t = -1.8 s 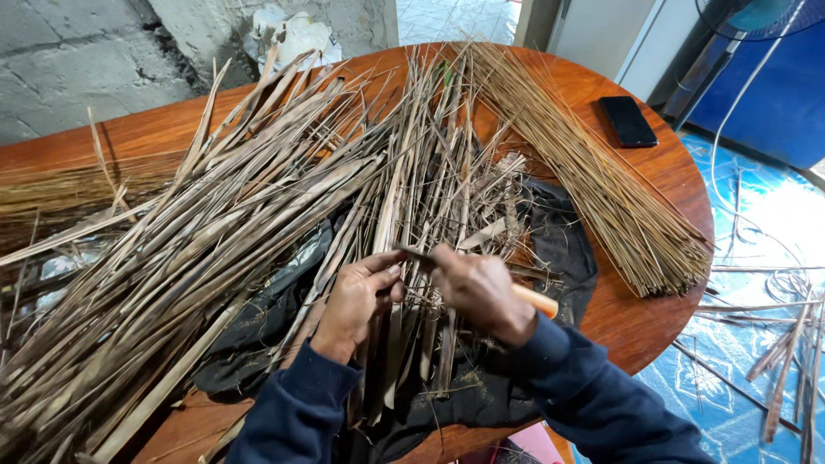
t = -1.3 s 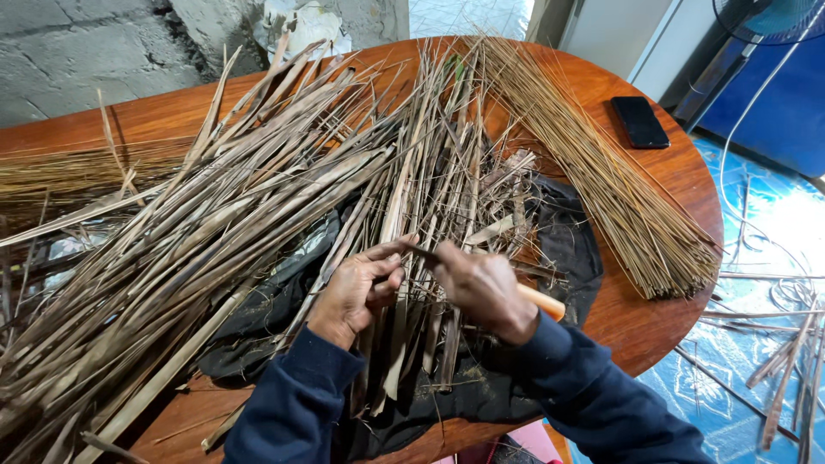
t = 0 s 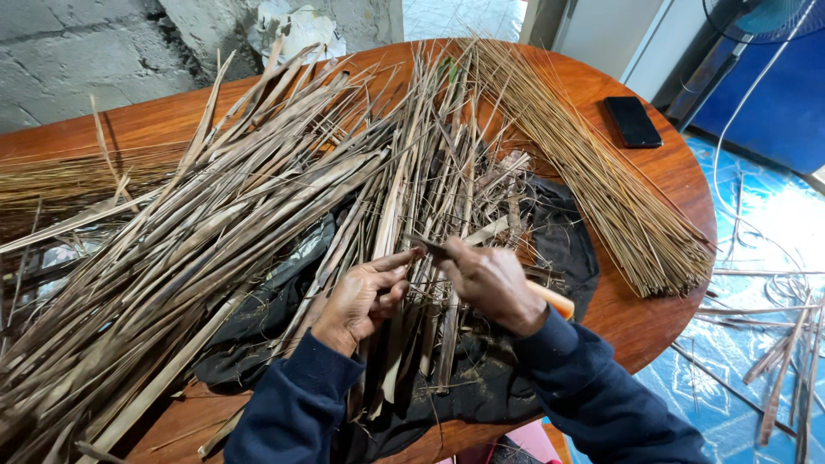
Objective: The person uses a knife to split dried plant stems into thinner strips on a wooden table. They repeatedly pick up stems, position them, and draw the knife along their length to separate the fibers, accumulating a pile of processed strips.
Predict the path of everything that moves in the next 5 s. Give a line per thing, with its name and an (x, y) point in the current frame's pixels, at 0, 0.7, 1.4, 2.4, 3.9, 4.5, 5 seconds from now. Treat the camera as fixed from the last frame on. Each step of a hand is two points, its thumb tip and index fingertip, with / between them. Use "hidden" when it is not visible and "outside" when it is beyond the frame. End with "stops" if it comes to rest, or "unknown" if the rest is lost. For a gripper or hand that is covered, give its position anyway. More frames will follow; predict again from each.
knife with orange wooden handle: (490, 273) (474, 282) (502, 256) (488, 275) (482, 274) (493, 273) (468, 292)
thin dried palm stem: (419, 255) (414, 260) (425, 250) (420, 241) (466, 166) (338, 97) (371, 197)
left hand: (403, 271)/(414, 250) (403, 268)/(413, 248) (408, 270)/(418, 250) (400, 265)/(410, 247) (394, 258)/(405, 250) (370, 244)/(371, 231) (397, 256)/(401, 249)
right hand: (447, 260)/(451, 262) (427, 279)/(438, 274) (461, 235)/(474, 235) (442, 261)/(448, 263) (443, 257)/(438, 262) (453, 253)/(451, 256) (432, 293)/(425, 269)

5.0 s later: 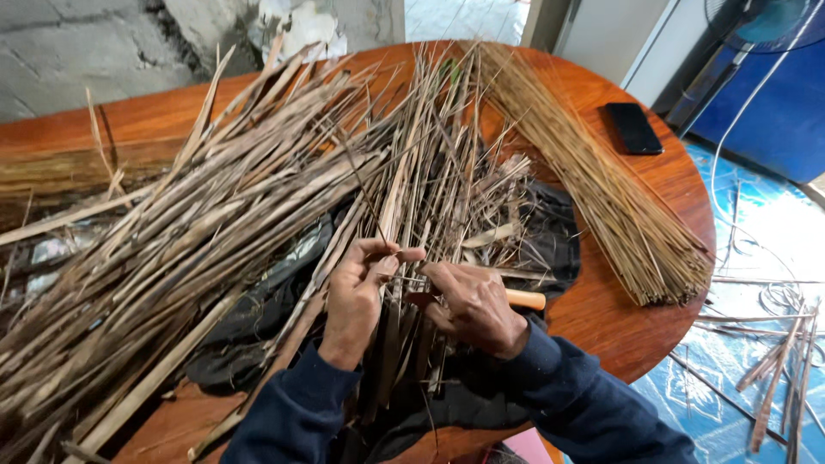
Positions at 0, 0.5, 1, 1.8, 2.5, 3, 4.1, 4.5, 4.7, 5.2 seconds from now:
knife with orange wooden handle: (464, 298) (475, 281) (474, 276) (500, 258) (436, 259) (437, 282) (451, 248) (499, 206) (455, 268) (475, 221)
thin dried palm stem: (367, 200) (351, 183) (370, 253) (405, 223) (392, 259) (408, 263) (420, 263) (435, 243) (410, 264) (436, 253)
left hand: (393, 260)/(397, 253) (377, 245)/(384, 230) (363, 238)/(378, 226) (357, 245)/(351, 246) (367, 261)/(372, 257) (394, 271)/(412, 278) (405, 280)/(414, 284) (393, 271)/(403, 273) (391, 274)/(401, 276) (405, 285)/(417, 290)
right hand: (428, 298)/(421, 273) (444, 285)/(434, 265) (440, 272)/(436, 264) (463, 249)/(459, 244) (415, 261)/(410, 238) (429, 256)/(414, 238) (452, 236)/(430, 230) (500, 190)/(482, 197) (434, 270)/(409, 243) (476, 215)/(456, 206)

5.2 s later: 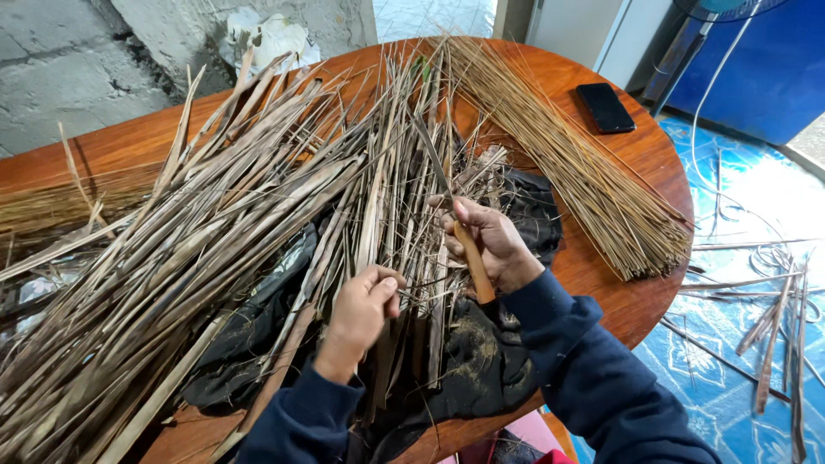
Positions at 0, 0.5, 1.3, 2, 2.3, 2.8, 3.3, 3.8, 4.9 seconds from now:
knife with orange wooden handle: (454, 213) (427, 260) (469, 198) (431, 238) (461, 208) (406, 271) (487, 189) (421, 276) (422, 265)
thin dried palm stem: (419, 247) (388, 254) (413, 233) (398, 254) (413, 244) (380, 261) (403, 235) (385, 265) (378, 247)
left hand: (391, 282)/(404, 286) (370, 274)/(373, 262) (364, 272)/(366, 270) (379, 276)/(380, 282) (377, 286)/(379, 287) (360, 276)/(374, 281) (364, 275)/(364, 279) (368, 281)/(376, 279) (361, 254)/(374, 262)
right hand: (454, 206)/(434, 199) (412, 257)/(394, 235) (468, 186)/(451, 185) (424, 228)/(409, 230) (461, 189)/(446, 199) (402, 270)/(385, 261) (488, 178)/(470, 181) (411, 269)/(396, 262) (406, 266)/(383, 235)

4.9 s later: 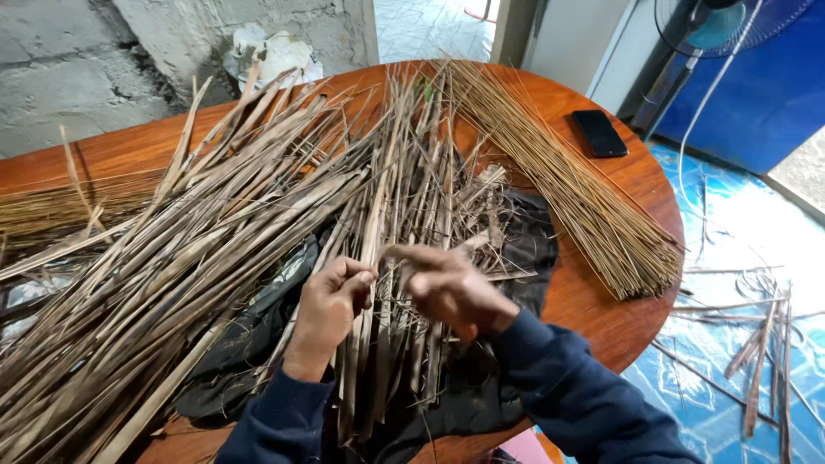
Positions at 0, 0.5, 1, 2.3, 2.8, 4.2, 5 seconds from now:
knife with orange wooden handle: (425, 284) (483, 206) (499, 200) (436, 298) (427, 309) (439, 263) (429, 306)
thin dried palm stem: (382, 264) (420, 247) (395, 233) (362, 174) (400, 277) (412, 287) (407, 297)
left hand: (364, 270)/(376, 279) (378, 292)/(384, 298) (324, 286)/(331, 276) (384, 276)/(395, 263) (399, 283)/(398, 273) (410, 303)/(406, 299) (398, 298)/(399, 290)
right hand: (410, 284)/(386, 252) (483, 194)/(464, 188) (501, 189)/(479, 181) (403, 309)/(420, 301) (430, 320)/(405, 304) (440, 265)/(416, 259) (416, 317)/(374, 279)

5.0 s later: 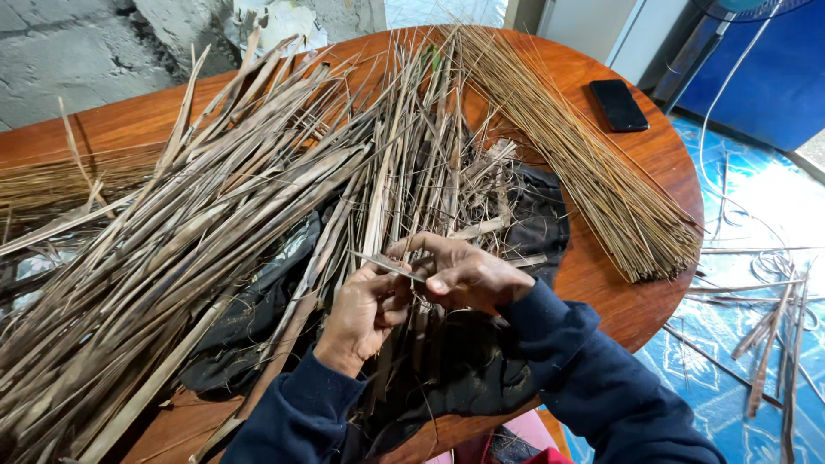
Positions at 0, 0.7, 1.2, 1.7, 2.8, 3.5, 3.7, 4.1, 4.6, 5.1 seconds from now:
knife with orange wooden handle: (432, 282) (468, 204) (456, 224) (443, 255) (440, 265) (503, 191) (481, 230) (452, 249) (446, 275) (454, 275)
thin dried palm stem: (410, 273) (432, 255) (427, 256) (414, 292) (408, 274) (428, 278) (407, 263) (414, 272) (415, 277) (411, 279)
left hand: (401, 274)/(403, 266) (420, 284)/(423, 281) (414, 280)/(415, 276) (413, 272)/(420, 270) (400, 267)/(409, 269) (420, 280)/(427, 288) (402, 264)/(408, 270) (416, 275)/(420, 281) (413, 270)/(419, 277) (410, 269)/(415, 273)
right hand: (418, 294)/(376, 255) (473, 202)/(445, 190) (461, 232)/(437, 208) (437, 251)/(411, 233) (434, 262)/(401, 234) (499, 176)/(479, 167) (464, 227)/(436, 204) (446, 242)/(425, 222) (442, 285)/(413, 262) (443, 283)/(401, 245)

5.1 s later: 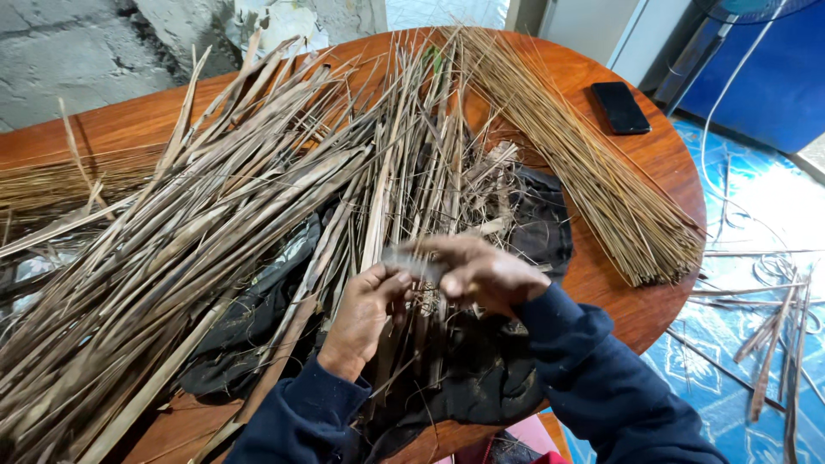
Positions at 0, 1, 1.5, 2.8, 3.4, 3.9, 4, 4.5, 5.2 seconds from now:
knife with orange wooden handle: (451, 277) (443, 275) (436, 282) (441, 282) (484, 241) (475, 223) (466, 231) (492, 214) (437, 269)
thin dried palm stem: (407, 281) (410, 283) (408, 283) (410, 284) (415, 277) (434, 275) (434, 283) (428, 281) (404, 293)
left hand: (406, 271)/(411, 276) (403, 283)/(407, 282) (407, 282)/(407, 277) (407, 279)/(407, 280) (409, 281)/(415, 283) (427, 300)/(430, 304) (429, 300)/(431, 303) (425, 303)/(420, 305) (407, 278)/(407, 280)
right hand: (440, 286)/(398, 247) (429, 284)/(408, 263) (422, 297)/(399, 263) (429, 293)/(397, 261) (462, 247)/(434, 210) (472, 216)/(454, 206) (463, 228)/(452, 221) (485, 214)/(477, 202) (426, 273)/(407, 258)

